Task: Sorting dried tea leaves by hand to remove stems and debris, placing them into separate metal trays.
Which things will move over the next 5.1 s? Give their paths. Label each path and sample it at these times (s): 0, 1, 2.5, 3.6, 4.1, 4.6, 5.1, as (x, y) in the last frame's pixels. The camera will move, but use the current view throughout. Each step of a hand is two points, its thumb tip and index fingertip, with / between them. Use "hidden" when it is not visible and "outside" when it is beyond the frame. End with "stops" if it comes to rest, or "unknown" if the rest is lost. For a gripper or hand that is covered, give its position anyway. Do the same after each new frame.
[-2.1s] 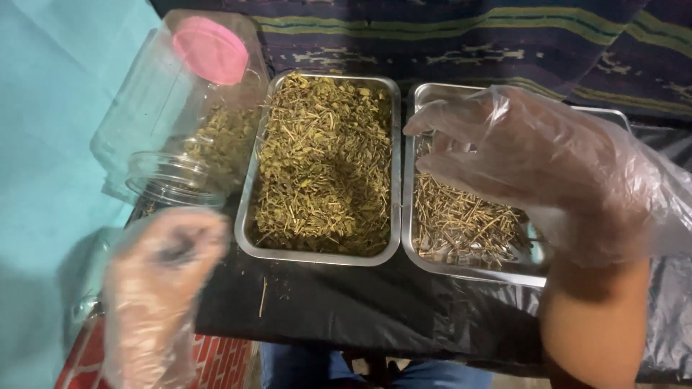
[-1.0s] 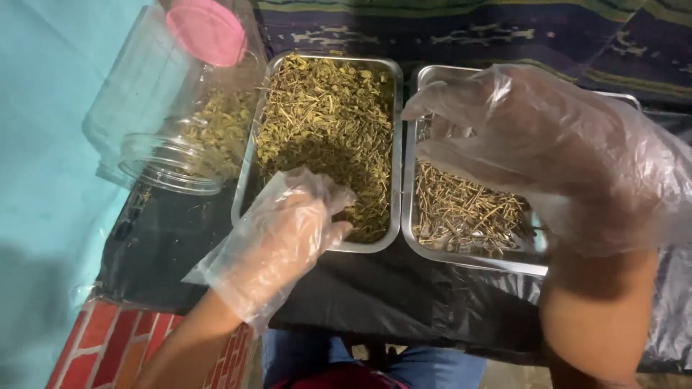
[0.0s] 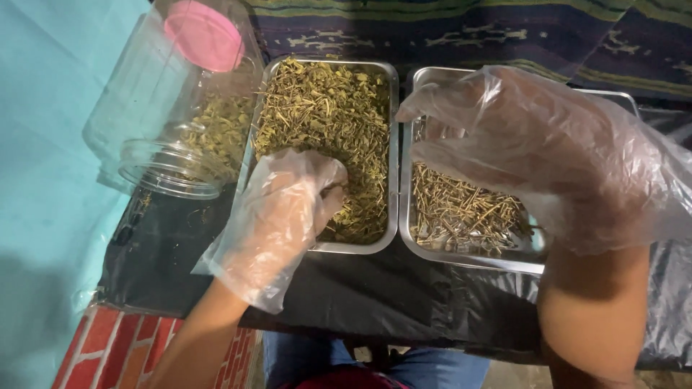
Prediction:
pinch of dried tea leaves: (333, 188) (186, 176) hidden hidden hidden hidden hidden
left hand: (337, 182)/(336, 172) (204, 177)/(194, 181) (192, 191)/(188, 205) (271, 141)/(289, 132) (298, 111)/(311, 115) (290, 136)/(285, 138) (277, 118)/(298, 128)
right hand: (492, 147)/(452, 90) (378, 168)/(373, 175) (389, 100)/(381, 124) (360, 143)/(375, 168) (310, 232)/(278, 154) (293, 183)/(283, 136) (344, 117)/(346, 132)

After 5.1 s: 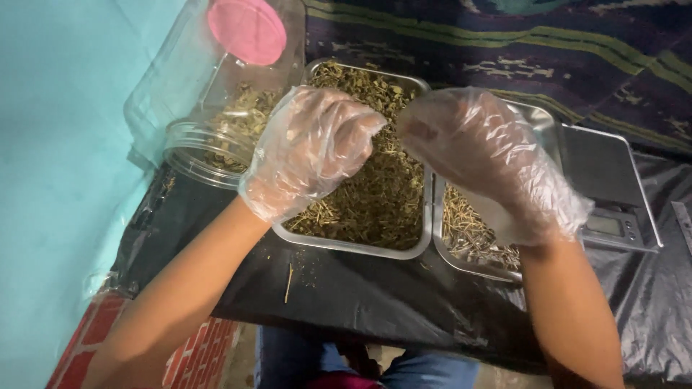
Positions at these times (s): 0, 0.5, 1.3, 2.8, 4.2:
left hand: (350, 115)/(368, 127) (356, 120)/(372, 132) (348, 118)/(367, 113) (347, 122)/(365, 119) (347, 114)/(366, 110)
right hand: (404, 123)/(403, 138) (388, 169)/(396, 166) (383, 157)/(378, 162) (452, 154)/(446, 173) (507, 145)/(506, 148)

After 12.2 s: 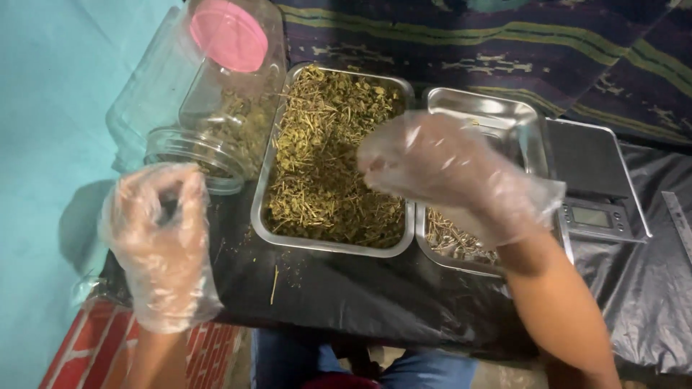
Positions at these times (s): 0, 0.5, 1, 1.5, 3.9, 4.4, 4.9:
small bunch of dried tea leaves: hidden hidden hidden (367, 140) (350, 142) (343, 141) (328, 133)
left hand: (190, 171)/(185, 178) (193, 167)/(194, 162) (308, 191)/(310, 174) (338, 121)/(366, 127) (346, 147)/(349, 130) (335, 132)/(344, 126) (309, 118)/(327, 107)
right hand: (373, 158)/(376, 180) (353, 180)/(363, 187) (387, 157)/(393, 175) (384, 156)/(391, 159) (362, 146)/(375, 154) (359, 179)/(341, 159) (344, 171)/(333, 155)

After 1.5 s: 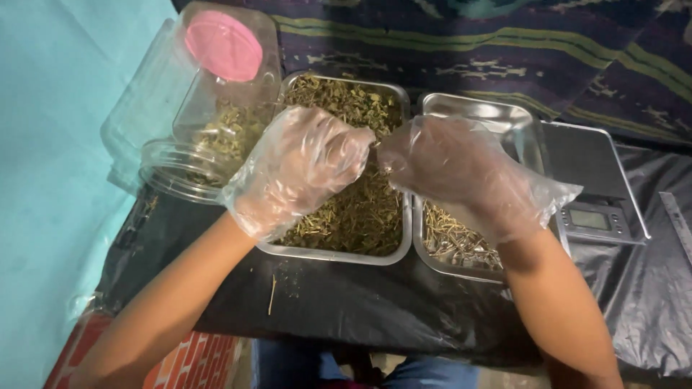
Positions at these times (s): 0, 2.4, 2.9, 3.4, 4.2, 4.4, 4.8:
small bunch of dried tea leaves: (365, 146) (348, 148) (342, 147) (326, 140) (314, 137) stops
left hand: (336, 127)/(364, 133) (345, 152)/(348, 136) (333, 138)/(342, 133) (307, 125)/(325, 114) (291, 128)/(321, 114) (296, 134)/(324, 117) (303, 126)/(319, 120)
right hand: (384, 161)/(390, 164) (361, 151)/(375, 159) (358, 185)/(341, 165) (343, 176)/(332, 161) (314, 206)/(330, 183) (327, 183)/(302, 146) (340, 185)/(365, 145)

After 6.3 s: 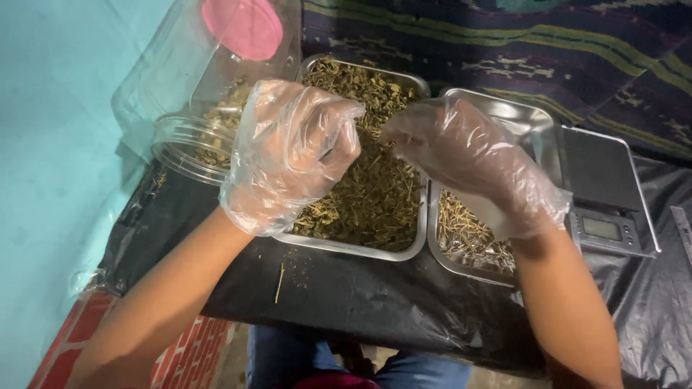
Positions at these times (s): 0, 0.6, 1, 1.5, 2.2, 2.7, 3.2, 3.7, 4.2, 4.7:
small bunch of dried tea leaves: (347, 128) (347, 129) (349, 129) (359, 137) (362, 139) (363, 138) (361, 137) (355, 130) stops
left hand: (330, 108)/(353, 111) (329, 111)/(355, 110) (330, 112)/(362, 112) (344, 121)/(369, 119) (345, 131)/(370, 125) (354, 129)/(372, 120) (337, 123)/(369, 117) (345, 117)/(361, 115) stops
right hand: (387, 135)/(384, 130) (383, 152)/(382, 158) (429, 145)/(440, 171) (473, 151)/(430, 168) (510, 113)/(516, 146) (412, 174)/(401, 171) (514, 132)/(485, 145) (380, 188)/(370, 190) (359, 194)/(352, 189) (364, 214)/(344, 204)

